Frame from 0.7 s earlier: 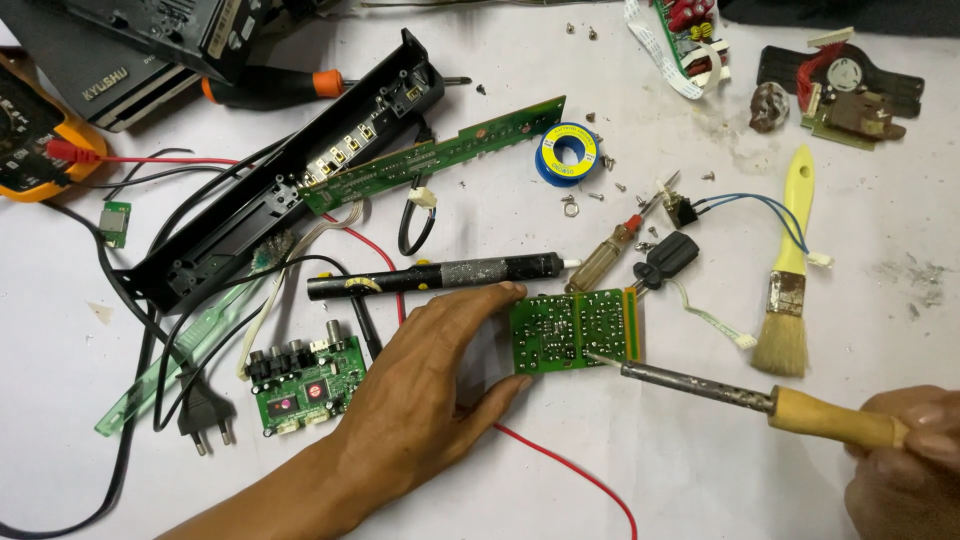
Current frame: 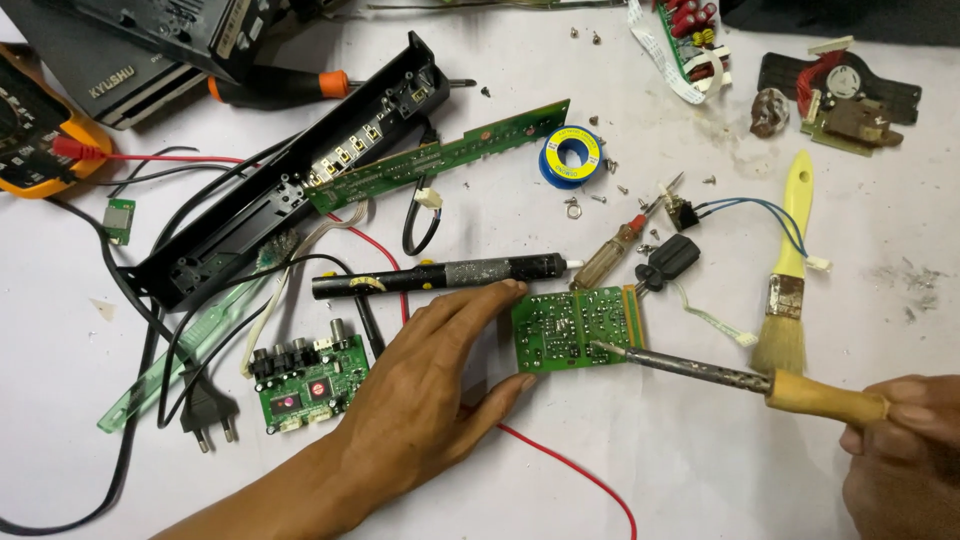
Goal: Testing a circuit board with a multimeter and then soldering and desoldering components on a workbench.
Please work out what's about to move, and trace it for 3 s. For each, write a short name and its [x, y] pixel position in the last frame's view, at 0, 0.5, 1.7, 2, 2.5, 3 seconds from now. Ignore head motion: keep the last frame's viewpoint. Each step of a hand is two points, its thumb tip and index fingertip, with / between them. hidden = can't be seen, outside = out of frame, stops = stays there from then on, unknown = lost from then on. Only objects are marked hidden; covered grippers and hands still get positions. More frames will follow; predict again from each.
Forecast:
soldering iron with wooden handle: [777, 388] [784, 391] [755, 396] stops
right hand: [905, 415]/[914, 409] [887, 401]/[893, 404] [865, 419]/[881, 416] [851, 413]/[871, 416] stops

